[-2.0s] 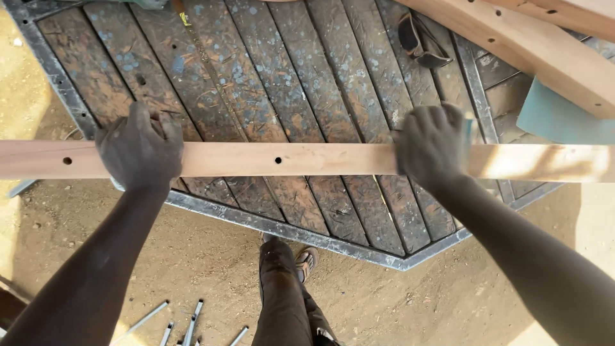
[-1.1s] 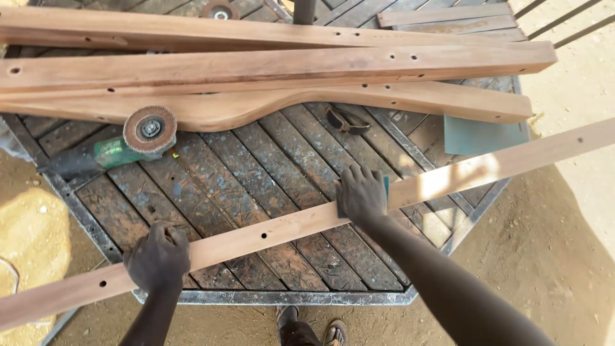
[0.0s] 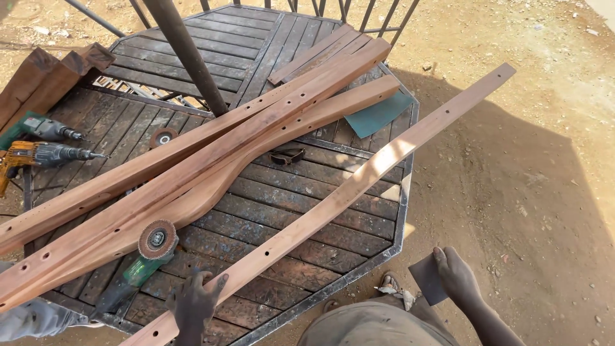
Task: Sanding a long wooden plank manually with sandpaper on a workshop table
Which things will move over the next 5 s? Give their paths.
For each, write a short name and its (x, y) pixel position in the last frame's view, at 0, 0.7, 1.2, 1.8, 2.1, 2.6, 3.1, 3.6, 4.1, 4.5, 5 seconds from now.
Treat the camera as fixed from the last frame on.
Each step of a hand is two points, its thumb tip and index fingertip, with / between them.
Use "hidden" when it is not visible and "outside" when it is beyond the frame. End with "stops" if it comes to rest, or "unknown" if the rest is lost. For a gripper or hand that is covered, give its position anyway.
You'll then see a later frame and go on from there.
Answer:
long wooden plank with drilled holes: (303, 229) (305, 222) (305, 224) (308, 220) (318, 212) (320, 210) (315, 210) (305, 216) stops
folded dark sandpaper with teal backing: (429, 279) (427, 244) (413, 218) (416, 212) (428, 194) (419, 178) (374, 224) (365, 196) (325, 218) (327, 205) (342, 190)
left hand: (225, 275)/(214, 278) (240, 279)/(217, 257) (258, 262)/(242, 243) (275, 249)/(263, 235) (297, 237)/(283, 221) (300, 238)/(284, 225) (288, 238)/(278, 219) (285, 246)/(275, 226) stops
right hand: (438, 248)/(444, 266) (455, 232)/(446, 233) (418, 207)/(424, 207) (410, 204)/(410, 197) (424, 189)/(420, 184) (417, 169)/(414, 169) (375, 213)/(379, 209) (364, 203)/(368, 197) (320, 227)/(313, 209) (329, 209)/(320, 195) (341, 200)/(334, 185)

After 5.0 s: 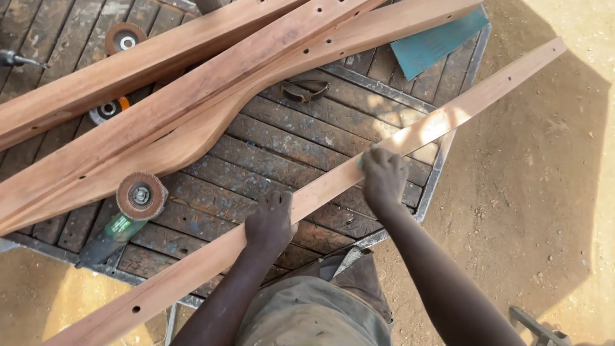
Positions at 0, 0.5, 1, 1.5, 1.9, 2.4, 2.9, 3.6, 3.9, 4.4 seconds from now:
long wooden plank with drilled holes: (322, 190) (326, 190) (320, 192) (329, 189) (325, 192) (334, 187) (331, 187) (331, 189) (329, 187) (335, 188)
folded dark sandpaper with teal backing: (375, 162) (402, 151) (373, 174) (363, 185) (377, 184) (368, 187) (396, 169) (372, 183) stops
left hand: (296, 225)/(285, 202) (297, 226)/(286, 202) (297, 224)/(286, 200) (299, 224)/(288, 198) (299, 224)/(288, 197) (298, 224)/(288, 198) (297, 223)/(286, 197) (298, 221)/(286, 197) (296, 222)/(283, 197) (274, 244)/(259, 220)
right hand: (373, 174)/(366, 154) (391, 167)/(380, 152) (377, 185)/(367, 170) (365, 194)/(360, 174) (365, 196)/(367, 173) (365, 196)/(366, 174) (382, 182)/(383, 163) (359, 190)/(354, 170) (346, 196)/(345, 176) (367, 199)/(359, 171)

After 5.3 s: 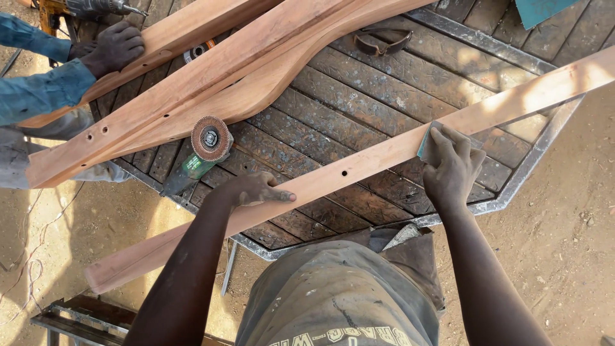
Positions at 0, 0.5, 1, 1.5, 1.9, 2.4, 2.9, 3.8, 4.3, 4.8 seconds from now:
long wooden plank with drilled holes: (396, 151) (400, 151) (405, 156) (432, 153) (436, 149) (439, 161) (402, 201) (412, 177) (414, 173) (409, 170)
folded dark sandpaper with teal backing: (437, 143) (454, 139) (443, 187) (420, 186) (426, 200) (411, 208) (356, 227) (334, 231) (357, 224) (361, 216)
left hand: (293, 198)/(278, 202) (247, 218)/(232, 208) (126, 236)/(119, 243) (170, 242)/(162, 247) (156, 261)/(161, 267) (166, 272)/(170, 281) (249, 272)/(240, 236) (260, 258)/(261, 221) (256, 262)/(253, 229) (251, 255)/(252, 227)
right hand: (433, 167)/(434, 132) (443, 152)/(451, 125) (449, 181)/(445, 175) (423, 190)/(429, 186) (433, 209)/(417, 185) (412, 217)/(399, 189) (367, 218)/(377, 202) (329, 237)/(314, 213) (343, 235)/(332, 209) (348, 231)/(330, 209)

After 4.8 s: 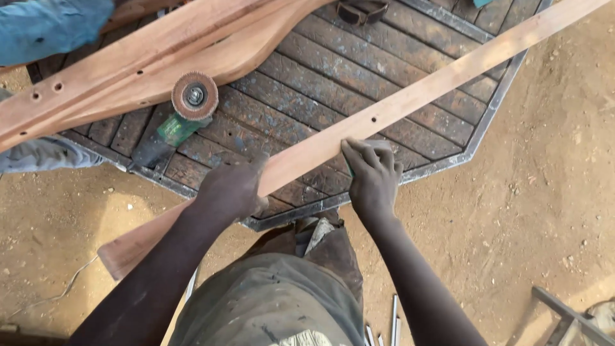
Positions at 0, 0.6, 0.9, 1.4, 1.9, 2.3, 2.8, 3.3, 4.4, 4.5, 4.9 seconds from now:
long wooden plank with drilled holes: (418, 95) (417, 98) (417, 101) (410, 105) (390, 107) (362, 118) (356, 124) (372, 122) (356, 142) (345, 142) (347, 145)
folded dark sandpaper with teal backing: (367, 156) (350, 172) (342, 176) (338, 172) (339, 174) (280, 203) (274, 201) (261, 226) (238, 241) (283, 204) (278, 208)
left hand: (262, 198)/(258, 173) (262, 201)/(261, 168) (261, 203)/(263, 169) (263, 201)/(263, 169) (183, 213)/(185, 196) (123, 225)/(144, 211) (123, 227)/(131, 238) stops
right hand: (354, 173)/(336, 152) (341, 184)/(325, 161) (338, 188)/(324, 165) (326, 185)/(310, 165) (340, 189)/(324, 157) (282, 214)/(259, 188) (267, 225)/(246, 203) (267, 236)/(240, 214) (233, 254)/(215, 230) (272, 231)/(252, 203) (272, 223)/(250, 201)

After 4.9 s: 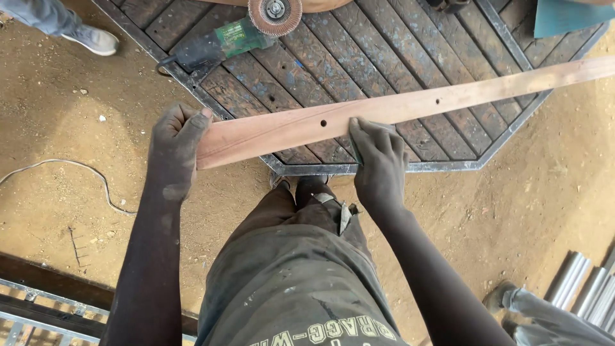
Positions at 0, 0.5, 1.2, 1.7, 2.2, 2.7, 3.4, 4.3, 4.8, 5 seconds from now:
long wooden plank with drilled holes: (485, 91) (478, 86) (482, 84) (462, 81) (444, 88) (452, 76) (477, 73) (477, 94) (477, 94) (491, 92)
folded dark sandpaper with teal backing: (371, 139) (320, 152) (355, 125) (266, 141) (258, 154) (417, 121) (360, 124) (424, 137) (505, 102) (476, 114)
left hand: (206, 109)/(204, 127) (208, 113)/(208, 128) (205, 112)/(206, 129) (184, 108)/(208, 130) (179, 105)/(201, 126) (174, 116)/(207, 116) (178, 109)/(206, 120) (290, 170)/(282, 140) (316, 150)/(313, 122) (357, 140)/(359, 114)
right hand: (357, 153)/(342, 125) (324, 166)/(304, 146) (348, 139)/(337, 117) (262, 167)/(238, 140) (254, 172)/(235, 152) (413, 140)/(408, 104) (355, 139)/(342, 115) (408, 155)/(405, 129) (483, 113)/(482, 90) (465, 126)/(465, 100)

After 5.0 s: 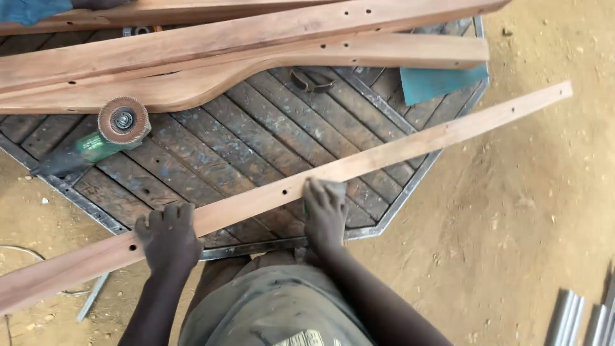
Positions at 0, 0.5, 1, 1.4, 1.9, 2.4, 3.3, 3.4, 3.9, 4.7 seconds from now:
long wooden plank with drilled holes: (333, 173) (337, 170) (298, 184) (281, 190) (281, 187) (287, 187) (289, 199) (293, 198) (283, 199) (280, 206)
folded dark sandpaper with teal backing: (324, 195) (366, 171) (362, 181) (344, 191) (394, 175) (388, 177) (390, 162) (390, 157) (326, 185) (323, 189)
left hand: (191, 238)/(185, 215) (274, 206)/(269, 180) (243, 214)/(240, 189) (222, 217)/(220, 193) (248, 188)/(226, 181) (240, 188)/(222, 182) (250, 226)/(240, 207) (255, 231)/(241, 210) (257, 234)/(247, 211) (255, 231)/(247, 210)
right hand: (317, 206)/(309, 183) (349, 180)/(351, 160) (351, 195)/(343, 176) (329, 206)/(323, 186) (380, 187)/(381, 159) (370, 190)/(376, 158) (375, 174)/(375, 148) (373, 169)/(373, 144) (319, 203)/(313, 185) (318, 199)/(308, 185)

